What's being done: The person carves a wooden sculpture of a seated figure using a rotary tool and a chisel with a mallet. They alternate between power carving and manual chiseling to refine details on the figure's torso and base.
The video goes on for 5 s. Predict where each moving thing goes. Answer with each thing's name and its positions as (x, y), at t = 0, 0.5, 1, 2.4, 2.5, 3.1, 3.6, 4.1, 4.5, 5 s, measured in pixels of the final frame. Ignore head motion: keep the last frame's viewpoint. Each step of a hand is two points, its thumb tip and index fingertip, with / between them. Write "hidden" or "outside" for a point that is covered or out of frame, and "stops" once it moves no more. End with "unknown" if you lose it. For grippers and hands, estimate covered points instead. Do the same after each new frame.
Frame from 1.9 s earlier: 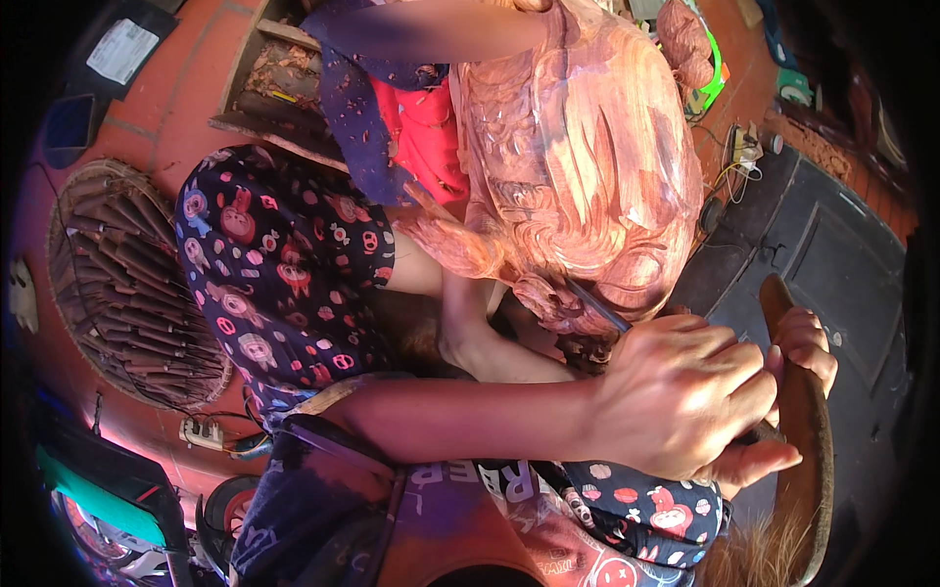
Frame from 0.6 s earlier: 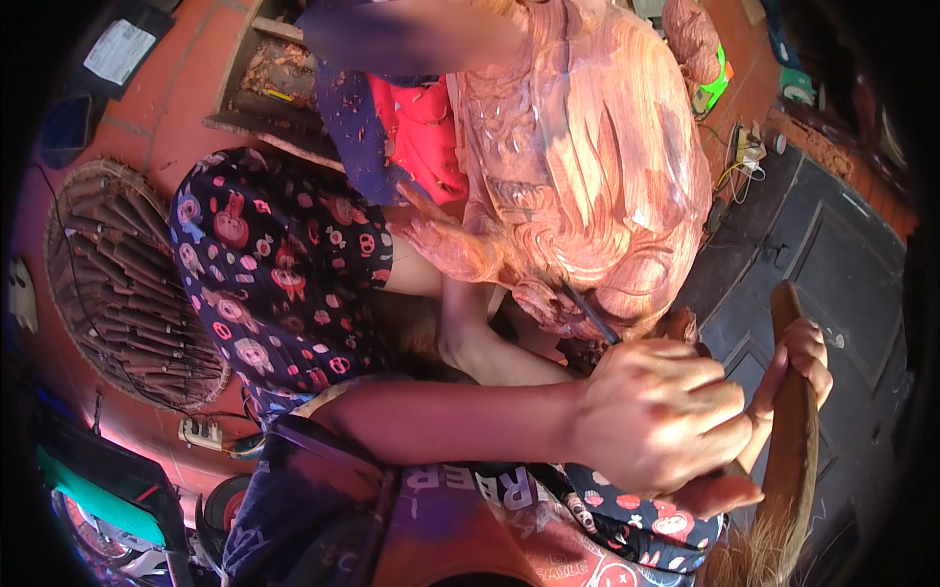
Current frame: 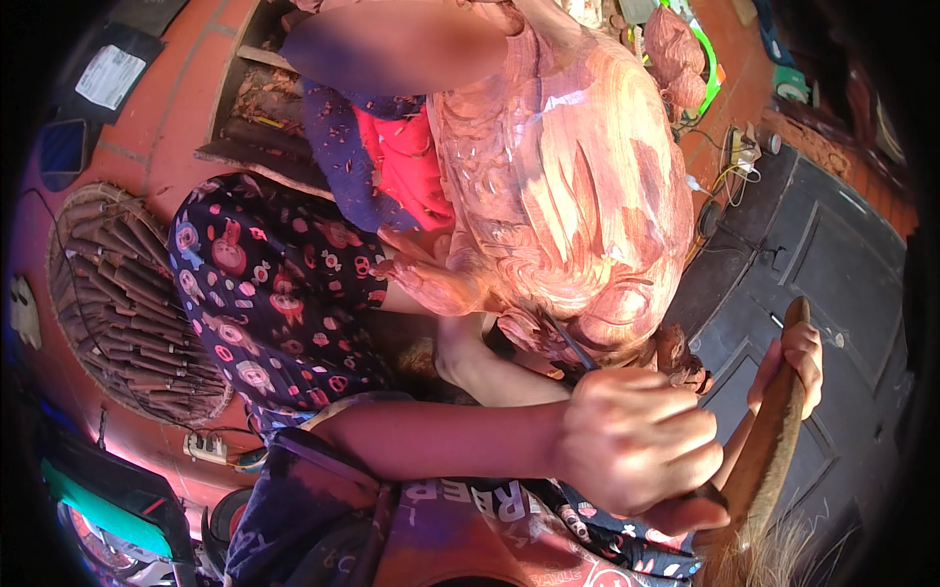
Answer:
metal carving chisel: (583, 357) (591, 357) hidden (803, 437) (627, 362) (620, 384) (600, 366) (595, 367) (577, 353) (571, 343)
flat wooden mallet: (770, 433) (781, 434) (802, 379) (795, 269) (790, 296) (795, 315) (814, 369) (792, 441) (797, 431) (785, 428)
left hand: (715, 513)/(671, 459) (730, 509)/(700, 457) (682, 544)/(709, 505) (736, 427)/(753, 370) (736, 496)/(765, 453) (761, 546)/(712, 490) (763, 519)/(709, 452) (747, 522)/(702, 472) (727, 488)/(673, 462) (724, 465)/(687, 448)
right hand: (778, 351)/(795, 365) (776, 343)/(793, 357) (756, 314)/(775, 317) (740, 304)/(754, 298) (734, 312)/(748, 305) (732, 319)/(754, 308) (735, 331)/(759, 320) (748, 371)/(772, 372) (755, 356)/(776, 363) (770, 331)/(787, 347)

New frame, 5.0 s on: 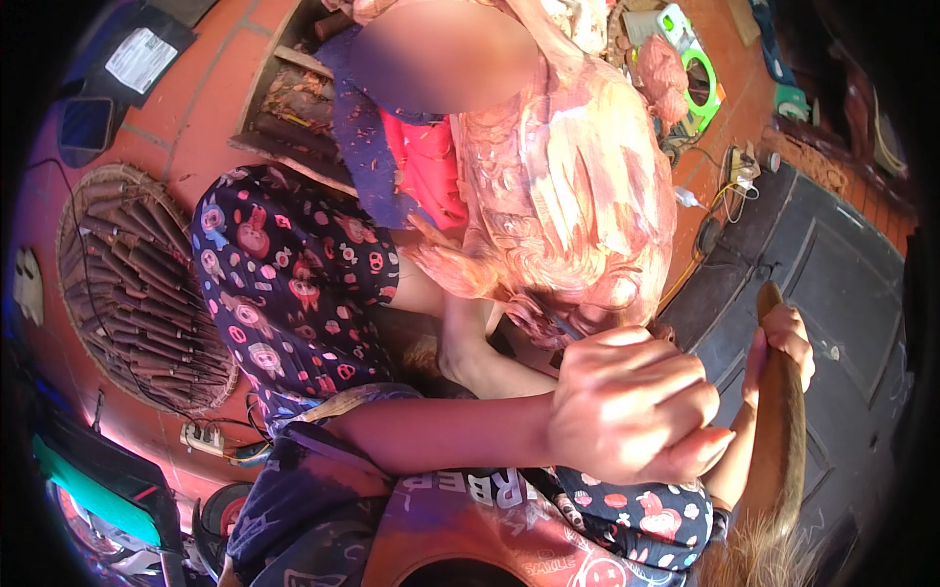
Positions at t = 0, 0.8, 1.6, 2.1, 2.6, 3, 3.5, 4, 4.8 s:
metal carving chisel: (570, 330) (115, 316) (118, 330) (127, 308) hidden hidden hidden hidden hidden
flat wooden mallet: (777, 418) (668, 231) (666, 259) (658, 224) (674, 206) stops
dark green corded rotary tool: hidden (582, 156) (582, 156) (582, 156) (579, 151) (646, 118) (575, 342) (218, 273) (337, 227)
left hand: (714, 440)/(679, 426) (125, 306)/(114, 311) (127, 320)/(101, 325) (138, 303)/(110, 299) (123, 301)/(95, 298) (133, 288)/(118, 229) (465, 308)/(563, 269) unknown
right hand: (759, 324)/(775, 338) (661, 232)/(650, 216) (666, 280)/(671, 250) (651, 255)/(665, 230) (588, 168)/(596, 158) (641, 154)/(634, 128) (699, 130)/(688, 117) (672, 138)/(653, 110) (678, 137)/(665, 114)

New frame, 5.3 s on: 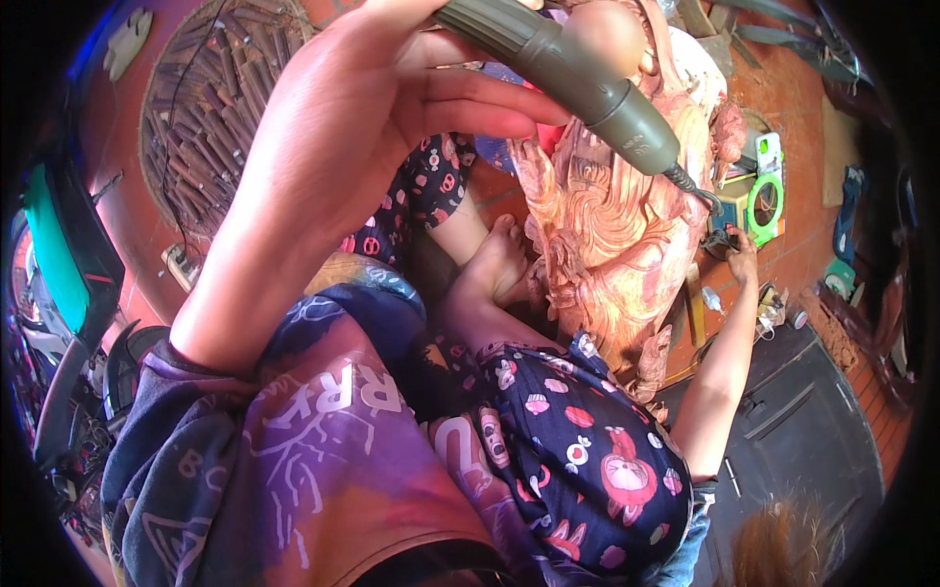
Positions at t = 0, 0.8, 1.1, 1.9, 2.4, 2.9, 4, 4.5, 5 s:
dark green corded rotary tool: (566, 70) (769, 350) (760, 273) (708, 267) (670, 287) (667, 295) (684, 319) (716, 277) (727, 256)
left hand: outside/(533, 25) (782, 246)/(795, 319) (754, 236)/(713, 233) (609, 221)/(651, 204) (592, 243)/(627, 221) (597, 246)/(627, 221) (609, 248)/(636, 237) (622, 219)/(649, 217) (628, 217)/(654, 206)
right hand: (731, 256)/(731, 232) (761, 432)/(798, 328) (768, 296)/(807, 242) (676, 255)/(695, 217) (648, 272)/(671, 236) (645, 272)/(671, 240) (654, 275)/(680, 250) (661, 249)/(683, 233) (670, 226)/(690, 218)

